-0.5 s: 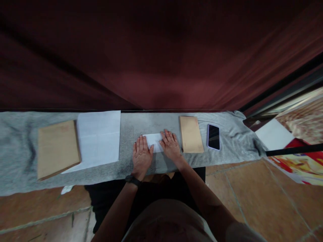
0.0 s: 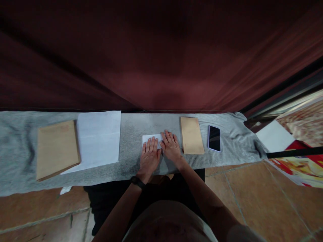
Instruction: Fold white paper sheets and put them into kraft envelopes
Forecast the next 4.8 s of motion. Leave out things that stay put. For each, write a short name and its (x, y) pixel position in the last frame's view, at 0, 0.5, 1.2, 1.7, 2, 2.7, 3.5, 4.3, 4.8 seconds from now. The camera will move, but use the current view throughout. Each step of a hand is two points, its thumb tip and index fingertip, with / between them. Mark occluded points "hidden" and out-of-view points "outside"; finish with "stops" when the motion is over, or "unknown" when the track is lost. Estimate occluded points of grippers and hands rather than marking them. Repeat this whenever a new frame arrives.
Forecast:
folded white paper sheet: (155, 143) (155, 144) (155, 142) (150, 128) (153, 152) (155, 151) (152, 155) (150, 153) (152, 151)
left hand: (159, 151)/(157, 140) (157, 150)/(156, 139) (158, 149)/(150, 138) (140, 147)/(123, 137) (140, 152)/(137, 140) (153, 156)/(153, 145) (144, 150)/(142, 146) (144, 145)/(144, 145) (149, 148)/(149, 140)
right hand: (161, 143)/(162, 134) (161, 150)/(160, 141) (162, 140)/(160, 134) (161, 130)/(158, 131) (163, 157)/(158, 157) (155, 156)/(155, 146) (161, 149)/(160, 141) (157, 152)/(158, 142) (153, 155)/(155, 144)

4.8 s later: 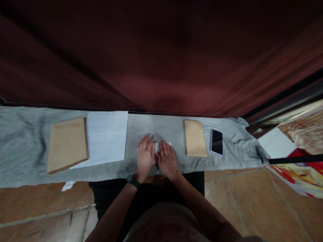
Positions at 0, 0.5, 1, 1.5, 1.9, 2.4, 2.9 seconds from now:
left hand: (154, 147)/(154, 140) (158, 156)/(154, 144) (152, 157)/(148, 146) (152, 157)/(148, 146) (151, 157)/(149, 147) (160, 154)/(158, 152) (154, 150)/(152, 144)
right hand: (158, 155)/(159, 144) (164, 154)/(166, 143) (170, 153)/(172, 144) (172, 150)/(172, 149) (173, 149)/(172, 150) (158, 168)/(155, 161) (166, 153)/(162, 147)

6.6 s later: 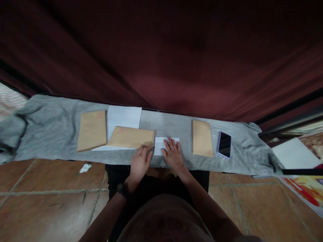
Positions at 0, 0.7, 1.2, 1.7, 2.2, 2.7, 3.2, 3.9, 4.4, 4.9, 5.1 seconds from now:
left hand: (152, 152)/(151, 148) (168, 157)/(166, 144) (168, 157)/(166, 144) (166, 153)/(165, 143) (170, 150)/(169, 139) (170, 150)/(169, 139) (175, 157)/(170, 142) (174, 155)/(169, 141) (171, 157)/(169, 147) (168, 156)/(169, 149) (168, 156)/(169, 149)
right hand: (163, 150)/(164, 141) (169, 150)/(167, 142) (173, 148)/(174, 139) (171, 149)/(171, 141) (173, 150)/(172, 141) (176, 147)/(175, 139) (179, 142)/(176, 139) (180, 151)/(177, 145) (177, 158)/(177, 150) (181, 155)/(178, 154) (182, 152)/(179, 152)

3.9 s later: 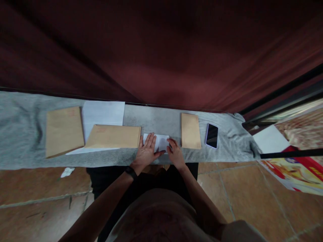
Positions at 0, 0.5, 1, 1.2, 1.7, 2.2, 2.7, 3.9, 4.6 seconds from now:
left hand: (162, 151)/(157, 137) (159, 153)/(158, 143) (156, 153)/(157, 145) (156, 153)/(157, 145) (151, 150)/(156, 145) (147, 152)/(155, 144) (148, 151)/(154, 143) (161, 148)/(156, 136) (159, 148)/(156, 137)
right hand: (168, 147)/(166, 140) (166, 154)/(166, 146) (169, 150)/(166, 149) (170, 148)/(167, 148) (168, 151)/(167, 144) (168, 152)/(162, 145) (158, 147)/(158, 138) (162, 147)/(163, 137) (164, 146)/(165, 136)

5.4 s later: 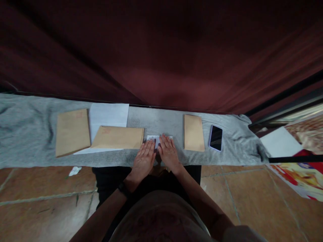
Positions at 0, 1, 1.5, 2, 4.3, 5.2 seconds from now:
left hand: (155, 154)/(155, 143) (132, 150)/(135, 129) (133, 150)/(136, 128) (135, 148)/(134, 126) (130, 152)/(133, 132) (128, 150)/(132, 129)
right hand: (159, 148)/(159, 139) (163, 148)/(165, 139) (147, 142)/(144, 135) (138, 138)/(135, 136) (144, 137)/(142, 137) (159, 147)/(161, 136)

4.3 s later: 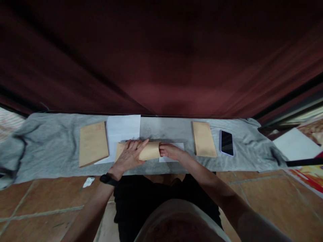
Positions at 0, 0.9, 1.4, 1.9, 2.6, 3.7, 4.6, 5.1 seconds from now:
left hand: (144, 160)/(148, 140) (142, 158)/(145, 137) (143, 158)/(145, 138) (142, 158)/(145, 138) (141, 158)/(145, 137) (174, 168)/(173, 153) unknown
right hand: (157, 144)/(155, 145) (172, 153)/(172, 143) (168, 159)/(167, 149) (178, 154)/(180, 143) (185, 149)/(183, 147) (184, 145)/(181, 140) (183, 148)/(181, 139) (172, 156)/(171, 147)

